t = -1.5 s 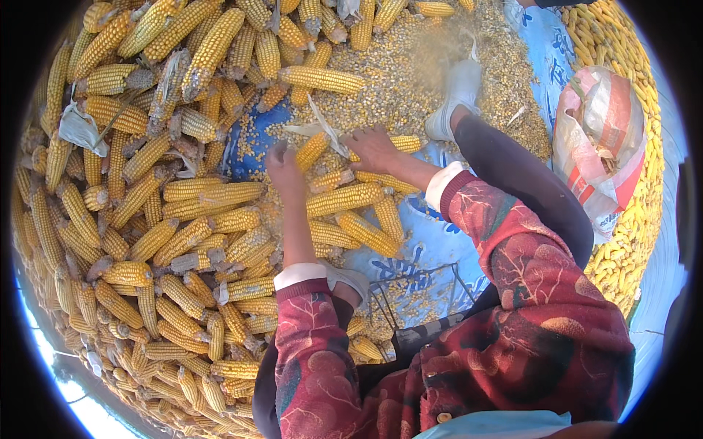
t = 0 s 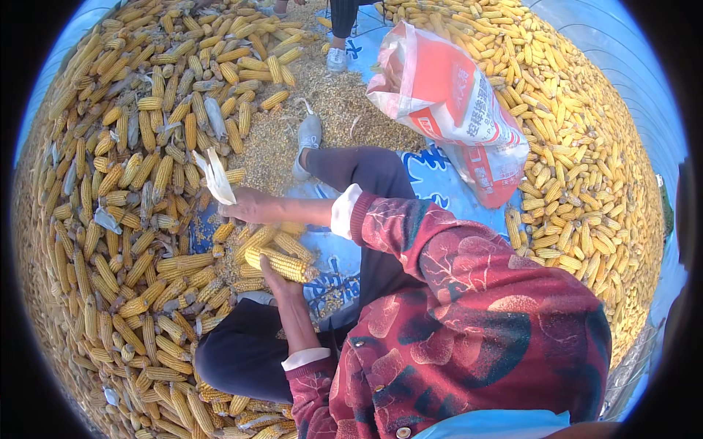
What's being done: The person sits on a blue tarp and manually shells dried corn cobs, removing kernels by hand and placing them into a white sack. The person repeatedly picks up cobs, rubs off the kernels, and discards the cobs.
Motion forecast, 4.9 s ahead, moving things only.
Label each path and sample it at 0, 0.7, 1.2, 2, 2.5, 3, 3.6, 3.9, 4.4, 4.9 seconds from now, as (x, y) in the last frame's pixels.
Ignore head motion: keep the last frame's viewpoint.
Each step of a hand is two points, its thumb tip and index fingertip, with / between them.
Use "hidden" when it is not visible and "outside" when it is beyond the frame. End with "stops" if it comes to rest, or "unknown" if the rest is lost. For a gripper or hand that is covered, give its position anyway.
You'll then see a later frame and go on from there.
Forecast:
thick yellow corn cob: (280, 264) (281, 257) (237, 283) (281, 299) (262, 291) hidden hidden hidden hidden hidden
long yellow corn cob: hidden hidden (253, 244) (254, 253) (239, 238) hidden hidden hidden hidden hidden
yellow corn cob: hidden hidden (278, 265) (278, 265) (259, 261) hidden hidden hidden hidden hidden
plump yellow corn cob: hidden (282, 222) (282, 222) (282, 222) (282, 222) (282, 222) (285, 225) (292, 230) (248, 200) hidden
yellow corn cob: hidden hidden hidden hidden (297, 246) (297, 246) (297, 246) (294, 248) (263, 237) hidden
golden corn cob: hidden hidden (290, 258) (290, 258) (290, 258) (290, 258) (308, 265) (305, 267) (247, 232) hidden
left hand: (263, 252)/(274, 241) (273, 248)/(273, 243) (246, 277)/(242, 278) (251, 287)/(261, 282) (229, 284)/(238, 271) (452, 64)/(419, 22) (306, 261)/(298, 271) (296, 263)/(298, 264) (245, 219)/(247, 214) (321, 136)/(314, 122)
right hand: (224, 211)/(228, 214) (344, 101)/(346, 89) (275, 213)/(273, 205) (260, 259)/(268, 248) (241, 238)/(252, 235) (471, 49)/(447, 42) (295, 233)/(295, 217) (298, 239)/(304, 233) (258, 208)/(260, 207) (384, 85)/(363, 92)

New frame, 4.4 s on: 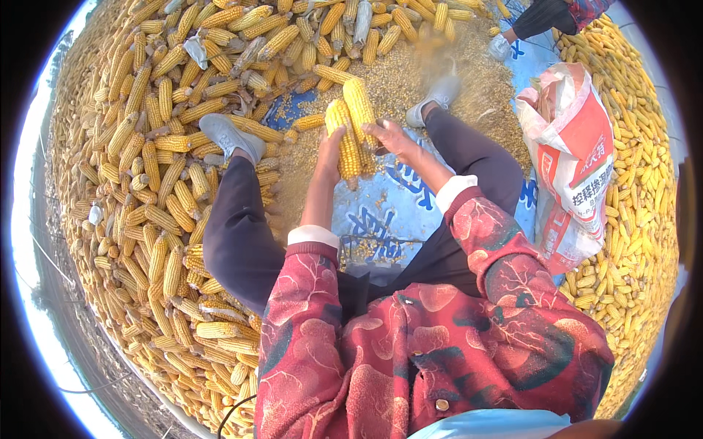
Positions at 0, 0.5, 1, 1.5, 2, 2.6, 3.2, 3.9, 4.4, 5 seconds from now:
long pale yellow corn cob: (334, 75) (334, 75) (335, 75) (344, 121) (349, 119) (349, 119) (349, 119) (349, 119) (349, 119) (340, 158)
short golden corn cob: (310, 122) (310, 122) (310, 122) (310, 122) (310, 122) (310, 122) (310, 122) (310, 122) (326, 107) (329, 111)
stubby corn cob piece: hidden hidden hidden (309, 86) (311, 102) (320, 107) (308, 140) hidden hidden hidden
yellow corn cob: hidden hidden (332, 72) (332, 72) (332, 72) (332, 72) (332, 72) (337, 70) (355, 88) (346, 113)
left hand: (347, 125)/(349, 122) (488, 108)/(482, 90) (305, 141)/(293, 126) (313, 151)/(306, 136) (322, 159)/(312, 142) (323, 160)/(312, 144) (325, 164)/(316, 145) (329, 159)/(320, 144) (331, 126)/(320, 127) (317, 124)/(322, 132)
right hand: (368, 123)/(366, 124) (551, 108)/(529, 98) (351, 87)/(356, 71) (346, 117)/(345, 107) (315, 97)/(318, 88) (318, 99)/(320, 86) (309, 144)/(311, 128) (338, 100)/(342, 83) (355, 111)/(368, 94) (340, 132)/(349, 127)

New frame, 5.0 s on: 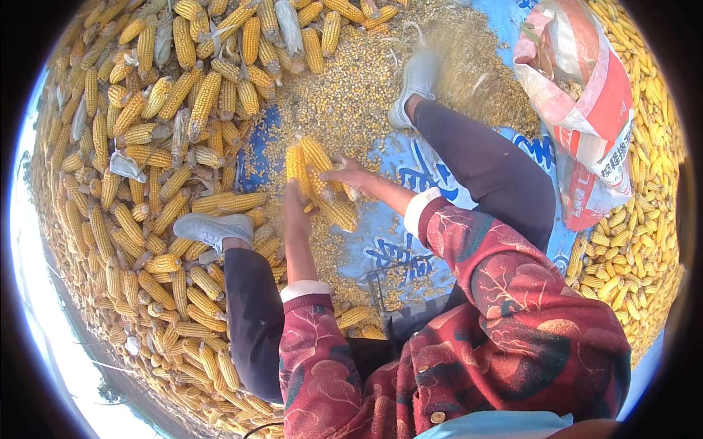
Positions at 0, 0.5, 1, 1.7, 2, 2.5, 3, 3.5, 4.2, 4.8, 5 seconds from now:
stubby yellow corn cob: hidden (317, 347) (304, 208) (584, 245) hidden hidden hidden hidden hidden hidden hidden
pale ear of corn: hidden hidden hidden hidden hidden hidden (287, 28) (287, 28) (293, 30) (315, 92) (315, 92)
golden corn cob: hidden hidden hidden hidden hidden hidden hidden (298, 65) (318, 61) (330, 154) (330, 154)
right hand: (320, 177)/(328, 159) (666, 159)/(650, 129) (387, 117)/(376, 112) (314, 193)/(318, 195) unknown

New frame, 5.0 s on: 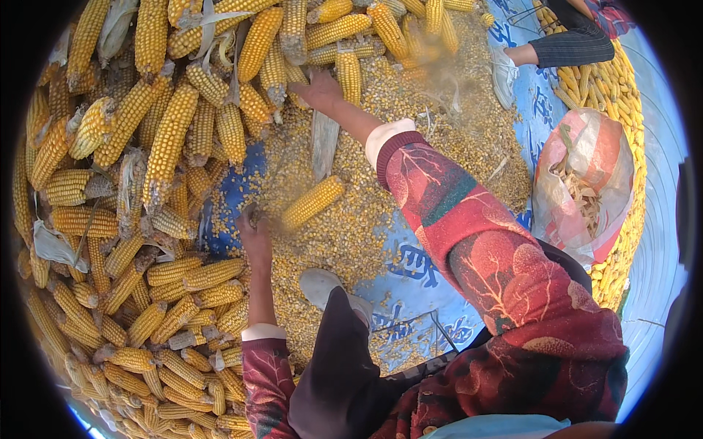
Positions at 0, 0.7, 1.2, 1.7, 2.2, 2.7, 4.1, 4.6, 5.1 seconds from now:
pale ear of corn: (324, 143) (323, 147) (338, 183) (435, 184) (475, 283) (494, 238) (503, 232) (568, 199) (560, 202)
dry white corn husk: hidden hidden hidden hidden hidden hidden (487, 243) (503, 228) (487, 279)
pale yellow corn cob: (297, 83) (297, 181) (290, 206) (360, 230) stops
left hand: (261, 218)/(251, 204) (283, 205)/(266, 186) (300, 223)/(295, 191) (353, 170)/(336, 139) (430, 244)/(418, 188) (475, 167)/(449, 147) (449, 186)/(449, 139) (530, 260)/(520, 214) (533, 185)/(518, 183)
right hand: (286, 86)/(310, 72) (325, 140)/(323, 120) (365, 190)/(362, 168) (459, 217)/(448, 165) (469, 329)/(452, 255) (486, 282)/(459, 225) (523, 269)/(454, 236) (588, 148)/(521, 125) (534, 253)/(477, 230)

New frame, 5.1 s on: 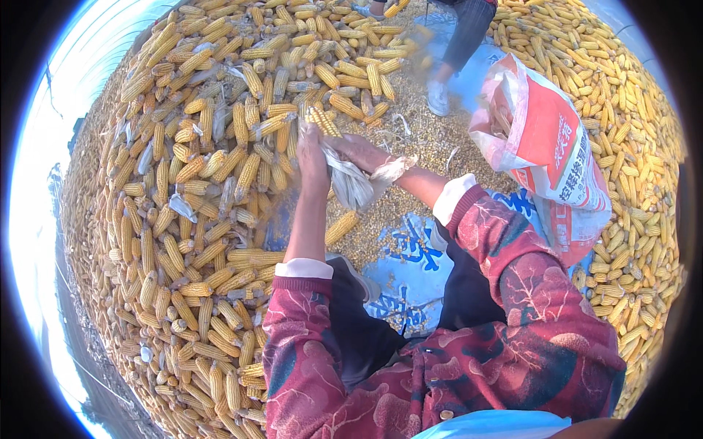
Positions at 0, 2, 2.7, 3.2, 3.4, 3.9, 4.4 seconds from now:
pale ear of corn: (324, 124) (370, 115) (393, 94) (373, 107) (375, 111) (321, 154) (343, 159)
dry white corn husk: (356, 181) (367, 184) (409, 154) (391, 197) (389, 214) (363, 114) (343, 97)
left hand: (310, 127)/(321, 131) (323, 135)/(324, 132) (312, 142)/(298, 132) (388, 161)/(377, 139) (386, 170)/(378, 154) (319, 140)/(339, 133) (345, 155)/(338, 135)
right hand: (326, 144)/(328, 156) (373, 88)/(359, 98) (378, 86)/(387, 80) (373, 79)/(363, 90) (372, 80)/(364, 92) (326, 164)/(318, 122) (349, 127)/(346, 121)

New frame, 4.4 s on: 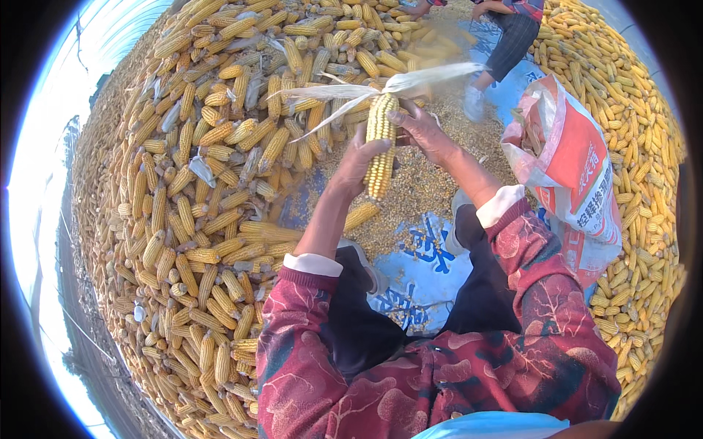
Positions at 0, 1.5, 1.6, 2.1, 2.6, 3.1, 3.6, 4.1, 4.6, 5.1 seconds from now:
pale ear of corn: (381, 146) (405, 199) (380, 182) (325, 193) hidden hidden hidden hidden hidden hidden
dry white corn husk: (390, 86) (451, 67) (450, 72) (427, 87) (416, 90) (404, 94) (542, 133) (540, 121) stops
slender golden corn cob: hidden hidden hidden hidden hidden hidden hidden hidden (266, 194) (308, 200)
left hand: (385, 142)/(379, 122) (414, 188)/(414, 194) (386, 173)/(388, 178) (328, 187)/(331, 188) (624, 169)/(602, 102) (383, 160)/(381, 150) (365, 176)/(368, 159) (260, 200)/(258, 193) (271, 194)/(260, 200) (310, 204)/(304, 202)
right hand: (393, 115)/(388, 110) (435, 89)/(429, 93) (437, 98)/(432, 103) (432, 118)/(435, 120) (439, 111)/(445, 112) (422, 129)/(428, 126) (556, 144)/(565, 135) (456, 133)/(451, 123) (380, 156)/(385, 156) (322, 155)/(332, 155)

